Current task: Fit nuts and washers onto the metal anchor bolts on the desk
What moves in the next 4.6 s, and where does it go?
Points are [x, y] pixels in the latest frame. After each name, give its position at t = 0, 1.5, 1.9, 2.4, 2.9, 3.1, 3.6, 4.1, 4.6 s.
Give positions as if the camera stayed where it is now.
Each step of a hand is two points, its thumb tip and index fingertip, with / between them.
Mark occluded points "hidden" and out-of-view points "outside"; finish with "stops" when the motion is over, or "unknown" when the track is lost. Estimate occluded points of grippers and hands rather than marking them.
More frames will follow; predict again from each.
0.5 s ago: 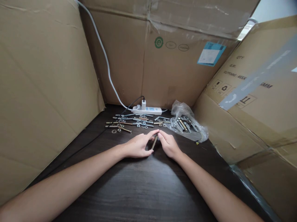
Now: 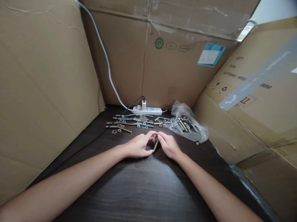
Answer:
brass-colored anchor bolt: [156, 144] [156, 139] [159, 138] [160, 140] [159, 141] [158, 142] [157, 141] [157, 143] [159, 140]
left hand: [152, 151]/[159, 136] [155, 142]/[155, 144] [155, 143]/[154, 146] [156, 145]/[153, 148] [155, 145]/[154, 148] [155, 145]/[153, 148] [153, 144]/[152, 147] [154, 145]/[152, 149] [155, 143]/[152, 146]
right hand: [158, 136]/[154, 139] [160, 133]/[154, 132] [168, 127]/[163, 127] [174, 125]/[165, 125] [166, 129]/[158, 131] [161, 134]/[154, 134] [156, 143]/[151, 133] [156, 145]/[152, 137] [167, 133]/[160, 129]

